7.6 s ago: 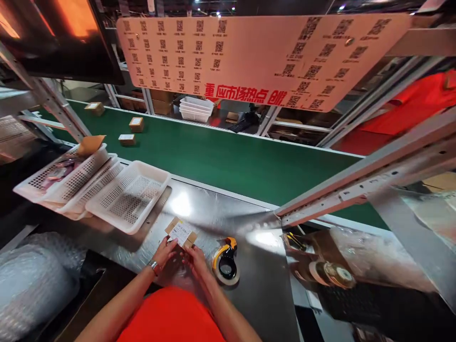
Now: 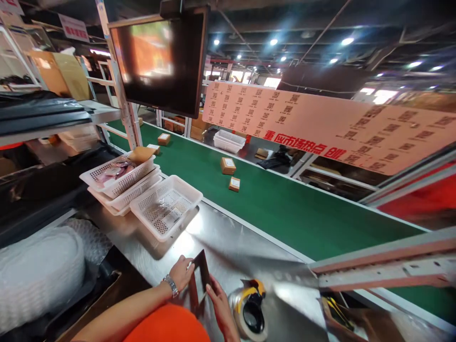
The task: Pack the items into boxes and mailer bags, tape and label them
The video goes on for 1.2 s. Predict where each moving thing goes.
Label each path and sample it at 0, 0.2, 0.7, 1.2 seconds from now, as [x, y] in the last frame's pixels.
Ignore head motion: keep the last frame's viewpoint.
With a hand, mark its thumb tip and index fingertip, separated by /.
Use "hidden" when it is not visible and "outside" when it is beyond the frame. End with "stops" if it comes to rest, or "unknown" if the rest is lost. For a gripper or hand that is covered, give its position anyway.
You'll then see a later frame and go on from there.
left hand: [193, 264]/[194, 259] [192, 262]/[194, 254] [193, 289]/[197, 271] [195, 270]/[190, 266]
right hand: [208, 284]/[206, 273] [206, 279]/[206, 270] [199, 269]/[201, 270] [201, 279]/[200, 277]

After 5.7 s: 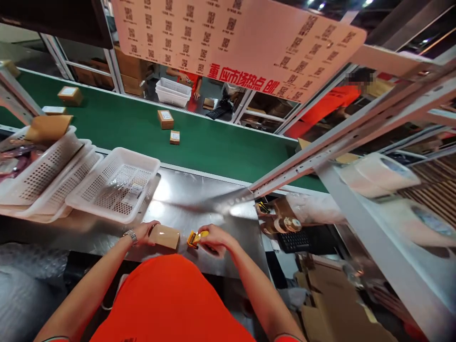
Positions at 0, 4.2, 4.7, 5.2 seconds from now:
small plain brown cardboard box: [165, 237] [189, 227] [186, 225] [182, 224]
yellow tape dispenser with tape roll: [205, 241] [226, 230] stops
left hand: [152, 245]/[159, 227] [185, 226]/[184, 226] [182, 236]/[183, 230] [181, 229]/[181, 230]
right hand: [200, 242]/[197, 237] [192, 224]/[191, 225] [191, 220]/[188, 222] [184, 223]/[188, 229]

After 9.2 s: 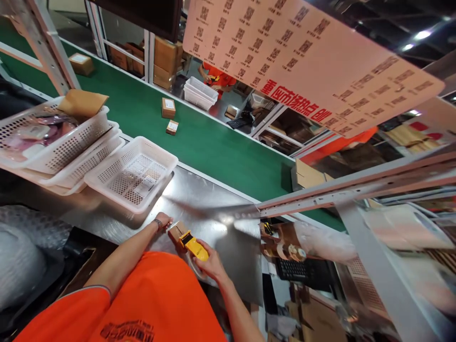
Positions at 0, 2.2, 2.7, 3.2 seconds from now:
small plain brown cardboard box: [177, 235] [199, 247] [173, 231] [179, 245]
yellow tape dispenser with tape roll: [195, 251] [216, 261] [197, 246] [187, 241]
left hand: [175, 219]/[173, 223] [195, 260]/[213, 244] [159, 235]/[169, 222] [173, 245]/[179, 224]
right hand: [194, 260]/[195, 243] [219, 279]/[213, 252] [205, 259]/[196, 239] [194, 253]/[187, 235]

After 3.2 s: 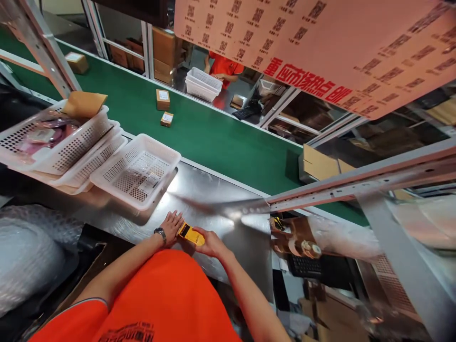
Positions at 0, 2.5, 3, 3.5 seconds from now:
small plain brown cardboard box: [185, 240] [178, 220] [174, 218] [174, 218]
yellow tape dispenser with tape roll: [192, 237] [228, 227] stops
white shipping label: [150, 181] hidden [176, 199] [191, 226]
right hand: [199, 248]/[192, 230] [186, 222]/[187, 225] [186, 216]/[179, 216] [204, 257]/[196, 254]

